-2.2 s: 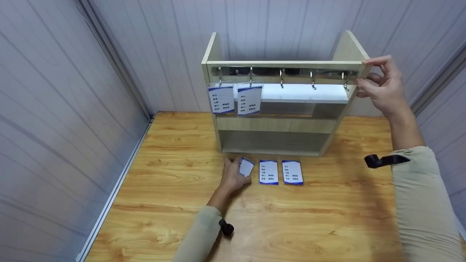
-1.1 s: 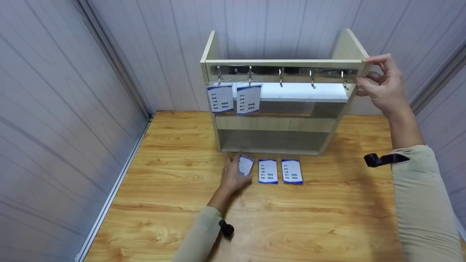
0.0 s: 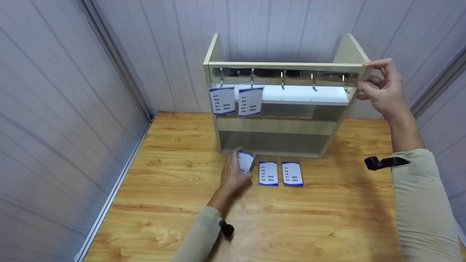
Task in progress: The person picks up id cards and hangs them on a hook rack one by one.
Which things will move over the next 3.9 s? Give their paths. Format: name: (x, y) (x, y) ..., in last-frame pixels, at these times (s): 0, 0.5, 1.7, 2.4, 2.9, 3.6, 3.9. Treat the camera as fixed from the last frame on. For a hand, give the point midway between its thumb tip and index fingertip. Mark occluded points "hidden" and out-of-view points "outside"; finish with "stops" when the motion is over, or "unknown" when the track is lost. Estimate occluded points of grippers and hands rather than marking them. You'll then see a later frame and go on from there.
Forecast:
blue and white ID card: (245, 162) (247, 159) (267, 146) (272, 137) (275, 130) (279, 121) (280, 117)
left hand: (242, 160) (246, 156) (267, 143) (273, 133) (276, 126) (280, 116) (281, 113)

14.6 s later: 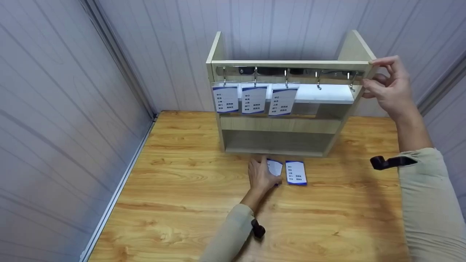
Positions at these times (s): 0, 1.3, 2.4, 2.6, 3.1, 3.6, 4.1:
blue and white ID card: (273, 170) (271, 170) (272, 164) (272, 163) (274, 162) (281, 159) (286, 151)
left hand: (272, 164) (271, 166) (270, 159) (270, 159) (272, 158) (278, 155) (284, 148)

